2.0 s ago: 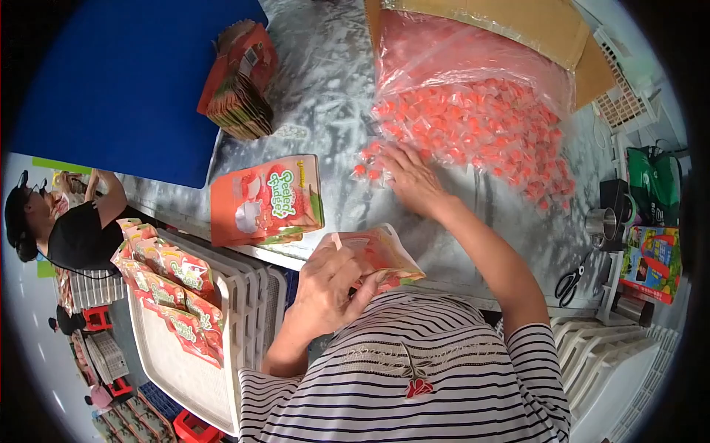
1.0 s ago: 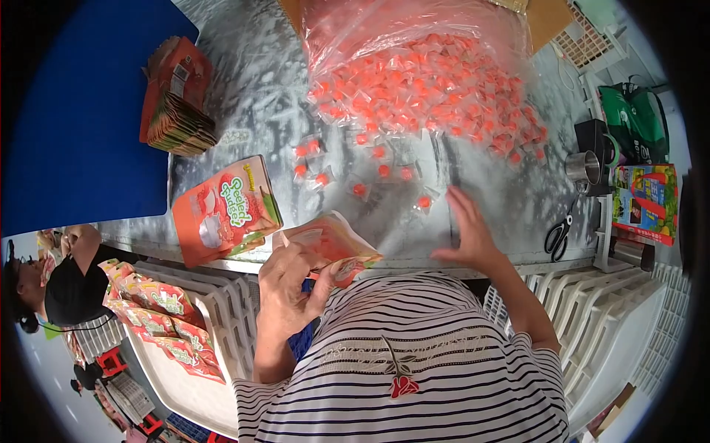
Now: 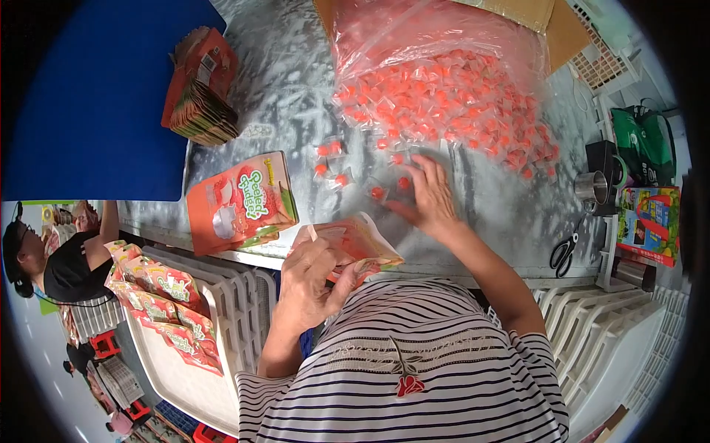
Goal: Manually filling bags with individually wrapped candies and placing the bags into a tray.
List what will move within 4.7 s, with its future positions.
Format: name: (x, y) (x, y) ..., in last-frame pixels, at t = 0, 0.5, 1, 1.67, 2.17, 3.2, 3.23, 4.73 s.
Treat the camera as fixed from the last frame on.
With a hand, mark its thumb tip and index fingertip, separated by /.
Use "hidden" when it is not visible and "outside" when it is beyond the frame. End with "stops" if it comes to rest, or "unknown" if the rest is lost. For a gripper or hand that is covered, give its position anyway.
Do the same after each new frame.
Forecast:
orange Peeled Fudge pouch: (351, 248) (350, 247) (356, 247) (353, 241) (356, 240) (379, 227) (383, 229) (414, 258)
handful of wrapped red candies: (399, 183) (406, 203) (398, 206) (392, 222) (402, 226) hidden hidden hidden
left hand: (353, 269)/(345, 263) (354, 263)/(343, 260) (359, 262)/(348, 257) (376, 255)/(369, 248) (382, 257)/(375, 251) (406, 254)/(408, 241) (406, 257)/(409, 245) (404, 252)/(421, 234)
right hand: (394, 199)/(404, 167) (405, 217)/(409, 183) (395, 217)/(394, 192) (394, 228)/(397, 214) (395, 234)/(403, 218) (417, 268)/(408, 242) (418, 265)/(413, 245) (432, 270)/(439, 256)

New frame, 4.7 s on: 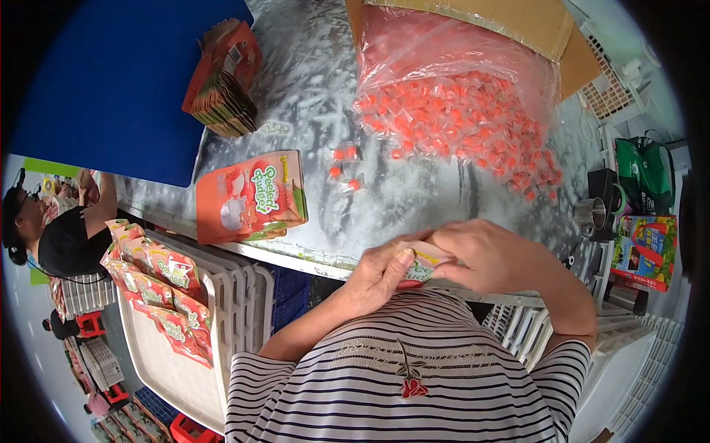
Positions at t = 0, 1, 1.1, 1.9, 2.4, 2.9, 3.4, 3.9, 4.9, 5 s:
orange Peeled Fudge pouch: (419, 264) (409, 247) (409, 246) (420, 229) (240, 234) (96, 283) (127, 293) stops
left hand: (411, 257)/(427, 242) (372, 218)/(388, 216) (373, 218)/(388, 216) (393, 207)/(378, 188) (298, 227)/(231, 207) (120, 277)/(96, 287) (142, 263)/(119, 282) (261, 193)/(228, 171) (286, 194)/(276, 190) (284, 192)/(272, 189)
right hand: (436, 275)/(444, 263) (441, 215)/(435, 212) (440, 216)/(434, 213) (448, 206)/(436, 207) (293, 272)/(272, 253) (333, 251)/(326, 243) (370, 242)/(368, 238) (381, 235)/(375, 233) (369, 248)/(359, 246) (369, 248)/(359, 246)

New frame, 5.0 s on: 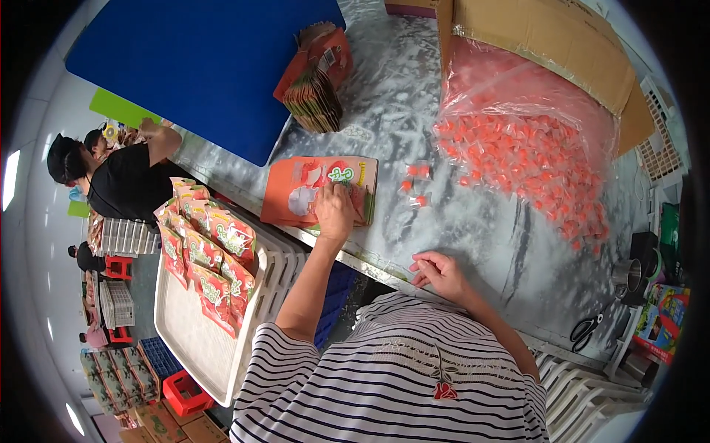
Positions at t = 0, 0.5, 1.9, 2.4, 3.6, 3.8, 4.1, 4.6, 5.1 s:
orange Peeled Fudge pouch: (322, 189) (321, 190) (378, 215) (392, 230) (421, 241) (424, 257) (431, 261) (433, 257) (437, 269)
left hand: (354, 193)/(344, 188) (372, 211)/(357, 190) (413, 254)/(395, 216) (419, 261)/(411, 232) (439, 234)/(440, 205) (437, 236)/(435, 212) (443, 235)/(442, 224) (443, 263)/(468, 243) (426, 274)/(441, 260)
right hand: (420, 263)/(412, 259) (421, 263)/(412, 260) (423, 261)/(419, 251) (443, 238)/(435, 237) (466, 255)/(474, 233) (468, 257)/(475, 235) (470, 257)/(471, 247) (459, 260)/(467, 267) (451, 266)/(448, 277)

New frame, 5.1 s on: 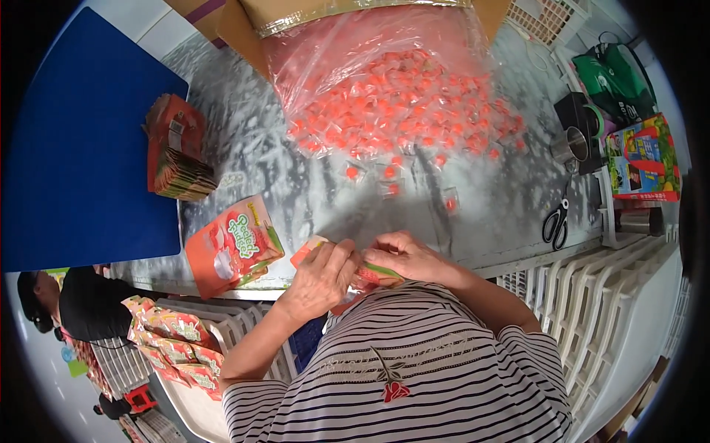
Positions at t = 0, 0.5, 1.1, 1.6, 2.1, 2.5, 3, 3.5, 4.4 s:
handful of wrapped red candies: (392, 176) (392, 176) (392, 176) (392, 176) (404, 182) (393, 188) (416, 213) (418, 219) (427, 209)
left hand: (346, 274)/(352, 254) (360, 282)/(362, 270) (370, 308)/(370, 298) (352, 281)/(351, 278) (349, 282)/(349, 274) (352, 282)/(349, 275) (357, 277)/(349, 274) (350, 277)/(343, 273) (360, 266)/(356, 259)
right hand: (364, 254)/(373, 262) (379, 265)/(376, 262) (375, 252)/(371, 246) (422, 194)/(429, 172) (392, 201)/(392, 182) (349, 208)/(346, 185) (393, 198)/(393, 183) (437, 211)/(445, 179) (406, 209)/(408, 206)

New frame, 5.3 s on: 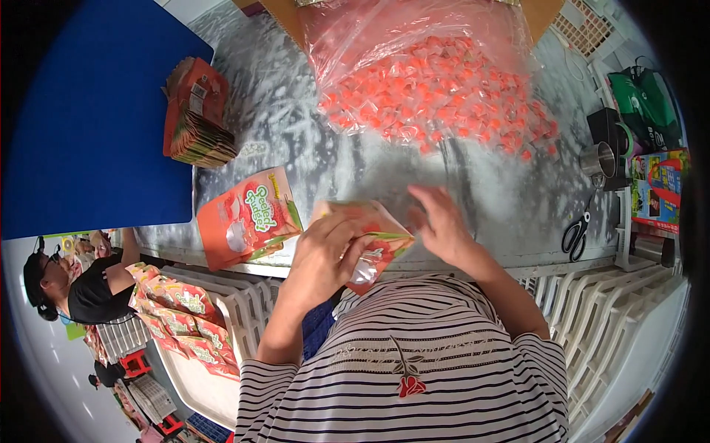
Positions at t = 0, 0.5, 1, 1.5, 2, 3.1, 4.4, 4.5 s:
orange Peeled Fudge pouch: (362, 239) (362, 234) (340, 253) (340, 265) (344, 262) (349, 265) (361, 263) (361, 262)
handful of wrapped red candies: hidden hidden hidden (413, 140) (422, 188) (419, 190) (437, 220) (437, 218)
left hand: (364, 244)/(362, 231) (374, 257)/(371, 249) (337, 269)/(328, 270) (343, 260)/(335, 257) (345, 262)/(341, 256) (352, 266)/(346, 259) (361, 260)/(357, 252) (361, 259)/(357, 251)
right hand: (414, 215)/(407, 196) (414, 220)/(414, 207) (385, 228)/(371, 206) (401, 162)/(396, 137) (450, 162)/(441, 153) (423, 209)/(423, 181) (428, 229)/(426, 216) (429, 224)/(428, 212)

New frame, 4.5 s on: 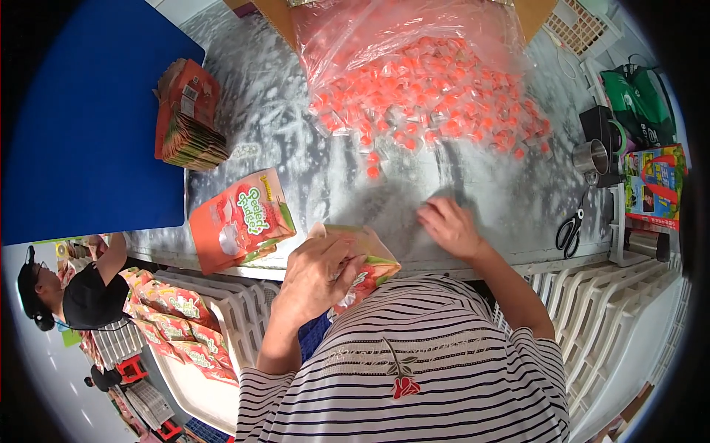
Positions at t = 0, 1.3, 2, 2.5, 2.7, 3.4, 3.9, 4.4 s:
orange Peeled Fudge pouch: (355, 262) (360, 249) (329, 245) (332, 240) (329, 242) (324, 243) (331, 243) (356, 231)
handful of wrapped red candies: hidden (372, 154) (386, 149) (378, 166) (377, 163) (413, 205) (408, 211) (435, 184)
left hand: (355, 260)/(351, 252) (393, 265)/(385, 259) (333, 265)/(320, 266) (332, 257)/(319, 259) (331, 259)/(318, 258) (322, 261)/(310, 262) (331, 261)/(318, 261) (359, 251)/(349, 249)
right hand: (422, 223)/(421, 211) (414, 182)/(393, 173) (394, 150)/(395, 126) (362, 185)/(370, 145) (350, 178)/(361, 131) (428, 196)/(433, 165) (395, 232)/(390, 200) (432, 168)/(427, 170)

